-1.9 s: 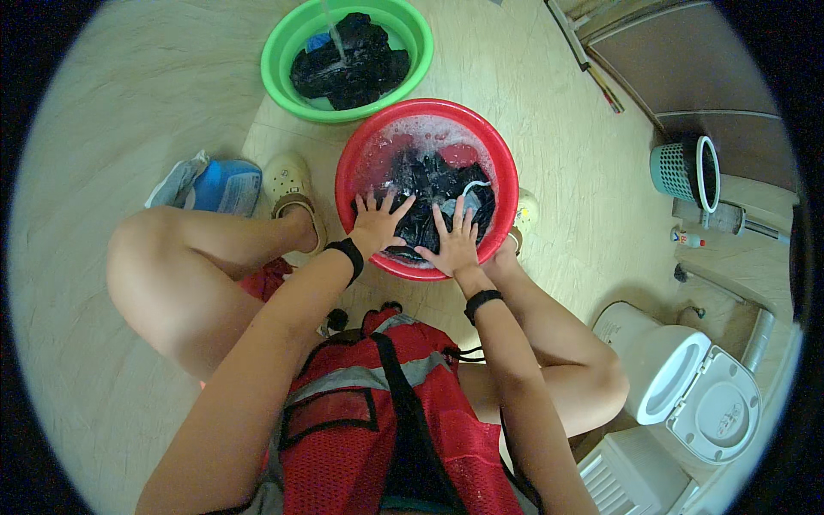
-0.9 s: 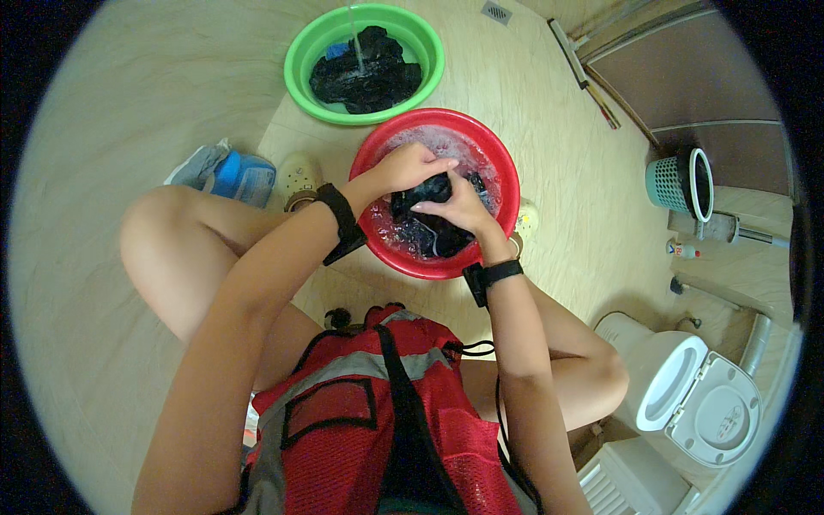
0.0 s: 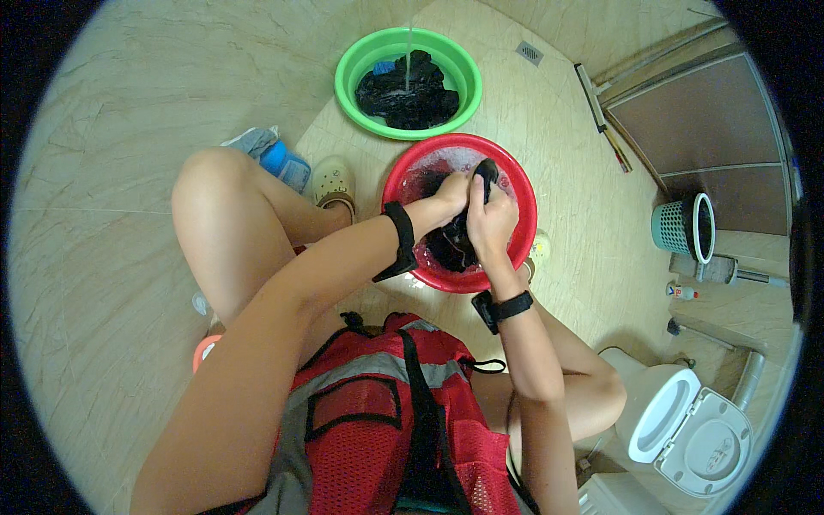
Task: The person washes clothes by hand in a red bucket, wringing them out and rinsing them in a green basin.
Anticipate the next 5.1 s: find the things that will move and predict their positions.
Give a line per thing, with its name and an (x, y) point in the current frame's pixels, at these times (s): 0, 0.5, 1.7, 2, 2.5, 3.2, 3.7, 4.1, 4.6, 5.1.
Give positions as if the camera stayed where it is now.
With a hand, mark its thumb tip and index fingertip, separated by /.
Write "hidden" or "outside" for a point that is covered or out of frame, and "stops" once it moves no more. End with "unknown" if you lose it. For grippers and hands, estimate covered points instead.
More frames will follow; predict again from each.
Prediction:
black garment with white drawstring: (461, 216) (479, 229) (469, 235) (495, 222) (511, 216) (538, 179) (490, 211) (467, 223) (530, 176) (528, 167)
left hand: (483, 166)/(490, 194) (444, 217)/(450, 203) (449, 199)/(448, 202) (486, 189)/(486, 193) (562, 188)/(560, 189) (555, 203)/(555, 148) (530, 221)/(531, 206) (513, 219)/(509, 205) (569, 161)/(570, 150) (576, 147)/(559, 129)
right hand: (487, 173)/(485, 189) (530, 212)/(534, 221) (505, 230)/(500, 227) (529, 203)/(538, 189) (525, 195)/(561, 168) (557, 147)/(561, 127) (539, 183)/(518, 146) (526, 191)/(530, 183) (519, 201)/(530, 139) (501, 148)/(520, 124)

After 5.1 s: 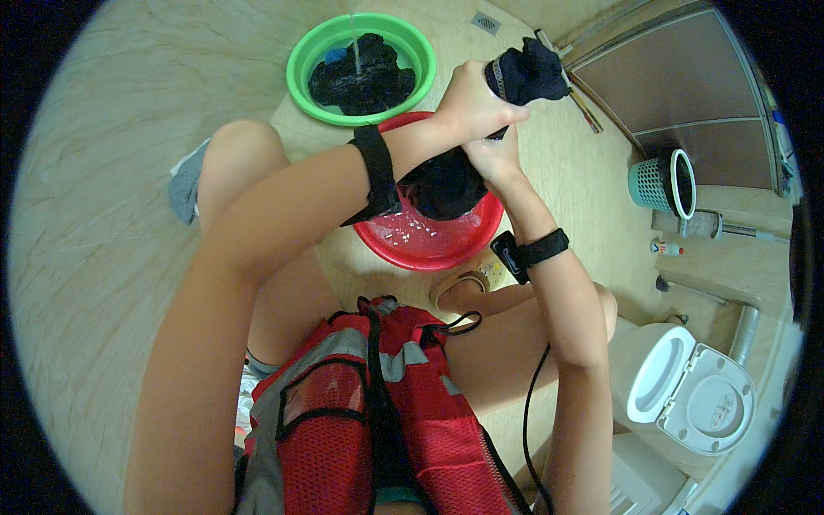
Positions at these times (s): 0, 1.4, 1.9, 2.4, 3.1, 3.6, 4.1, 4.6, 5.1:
black garment with white drawstring: (479, 139) (508, 94) (507, 110) (521, 124) (515, 95) (507, 95) (541, 97) (559, 79) (521, 83)
left hand: (525, 113)/(506, 96) (554, 112)/(541, 88) (555, 132)/(537, 88) (511, 164)/(511, 135) (534, 111)/(520, 101) (526, 115)/(492, 102) (517, 167)/(525, 119) (487, 83)/(534, 115) (469, 91)/(498, 109)
right hand: (448, 123)/(466, 97) (475, 156)/(489, 109) (497, 100)/(507, 95) (500, 93)/(508, 98) (474, 149)/(498, 100) (458, 135)/(474, 108) (516, 95)/(516, 85) (528, 82)/(542, 71) (487, 104)/(495, 101)

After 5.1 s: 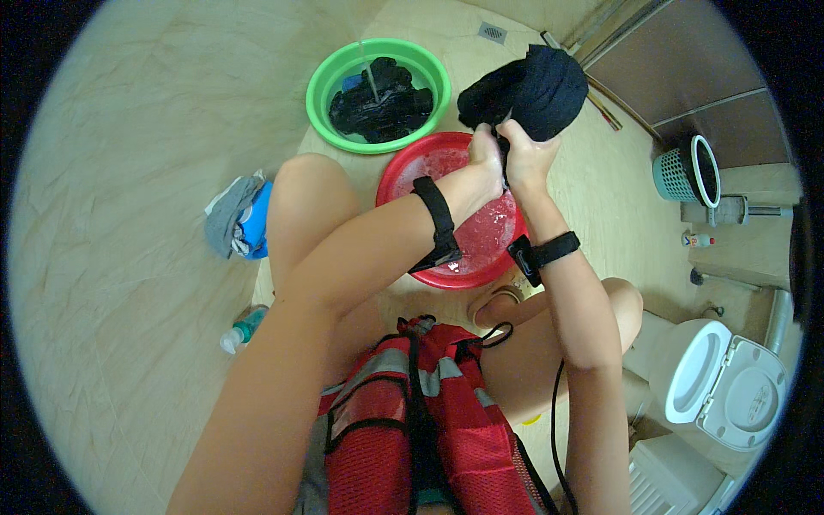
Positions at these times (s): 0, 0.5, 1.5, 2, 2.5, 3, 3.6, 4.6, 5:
black garment with white drawstring: (528, 98) (508, 87) (436, 76) (450, 85) (457, 86) (456, 93) (437, 46) (411, 82) (411, 82)
left hand: (481, 110)/(512, 123) (465, 113)/(476, 130) (409, 254)/(407, 240) (407, 258)/(408, 244) (414, 257)/(417, 225) (367, 216)/(366, 177) (386, 227)/(382, 197) (410, 273)/(412, 252) (397, 237)/(393, 214)
right hand: (499, 123)/(506, 118) (492, 104)/(497, 108) (439, 80)/(449, 86) (470, 194)/(470, 203) (486, 133)/(493, 134) (467, 100)/(478, 98) (439, 39)/(444, 26) (452, 281)/(445, 287) (469, 267)/(463, 269)

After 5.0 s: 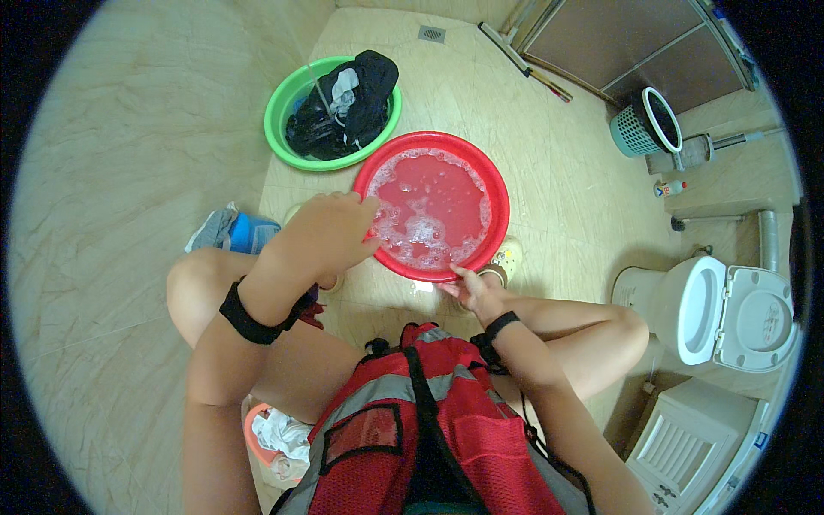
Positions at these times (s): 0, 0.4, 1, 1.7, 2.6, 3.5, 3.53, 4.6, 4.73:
red plastic basin: (430, 206) (433, 190) (437, 178) (462, 162) (545, 154) (528, 121) (525, 118) (485, 150) (483, 147)
left hand: (369, 239)/(360, 218) (375, 246)/(367, 222) (363, 252)/(358, 224) (366, 249)/(360, 223) (364, 257)/(371, 223) (375, 252)/(368, 223) (375, 252)/(366, 225) (378, 266)/(375, 244) (382, 264)/(379, 247)
right hand: (447, 262)/(443, 266) (478, 236)/(470, 240) (489, 193)/(484, 197) (501, 113)/(503, 118) (585, 119)/(593, 122) (570, 108)/(576, 106) (567, 106)/(573, 103) (498, 199)/(498, 205) (492, 197)/(503, 201)

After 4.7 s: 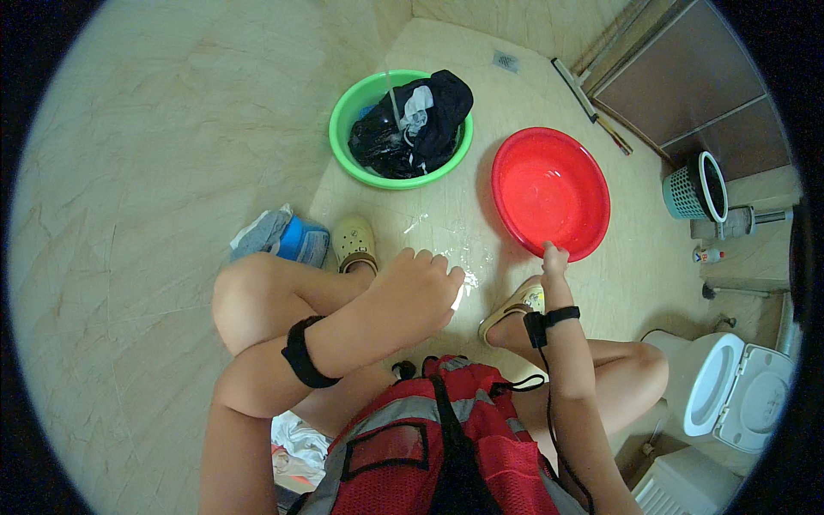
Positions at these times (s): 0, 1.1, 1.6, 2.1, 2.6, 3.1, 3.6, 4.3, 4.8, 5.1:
small dark red cloth: (334, 319) (334, 319) (334, 319) (336, 321) (353, 323) (352, 325) (353, 324) (324, 315) (323, 317) (317, 299)
small lavender-grey cloth: hidden (290, 303) (290, 303) (290, 303) (290, 303) (294, 300) (310, 326) (272, 329) (288, 333) (283, 321)
left hand: (443, 303)/(444, 287) (535, 249)/(515, 247) (476, 195)/(475, 159) (334, 328)/(317, 322) (335, 325)/(332, 318) (321, 296)/(312, 300) (350, 334)/(329, 325) (311, 328)/(305, 321) (311, 329)/(299, 329) (305, 307)/(297, 295)
right hand: (546, 242)/(554, 247) (524, 232)/(525, 226) (505, 246)/(502, 247) (525, 264)/(522, 265) (517, 267)/(515, 268) (527, 274)/(523, 276) (518, 274)/(516, 276) (516, 275)/(515, 276) (505, 276)/(504, 276) (496, 262)/(495, 262)

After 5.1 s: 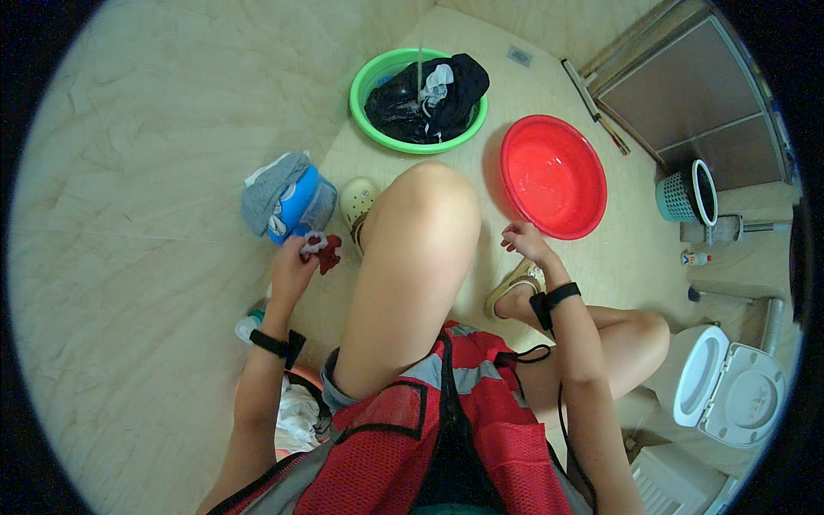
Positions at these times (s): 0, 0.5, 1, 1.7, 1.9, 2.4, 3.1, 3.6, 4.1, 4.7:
small dark red cloth: (326, 254) (428, 189) (465, 197) (454, 210) (459, 210) (457, 216) (458, 212) (454, 209) (482, 212) (506, 211)
small lavender-grey cloth: (313, 242) (454, 137) hidden hidden hidden hidden hidden hidden hidden hidden
clear bottle with teal label: (251, 322) (251, 322) (251, 322) (251, 322) hidden hidden hidden hidden hidden (269, 321)
left hand: (315, 258)/(308, 244) (416, 184)/(410, 179) (469, 165)/(486, 189) (463, 184)/(464, 198) (472, 181)/(468, 195) (471, 195)/(460, 206) (468, 196)/(461, 203) (461, 202)/(461, 197) (380, 199)/(386, 193) (263, 342)/(249, 316)
right hand: (505, 234)/(503, 235) (439, 212)/(449, 169) (465, 207)/(469, 186) (459, 207)/(471, 175) (461, 203)/(479, 177) (451, 218)/(455, 205) (449, 212)/(461, 185) (447, 206)/(455, 189) (476, 223)/(496, 214) (508, 189)/(498, 190)

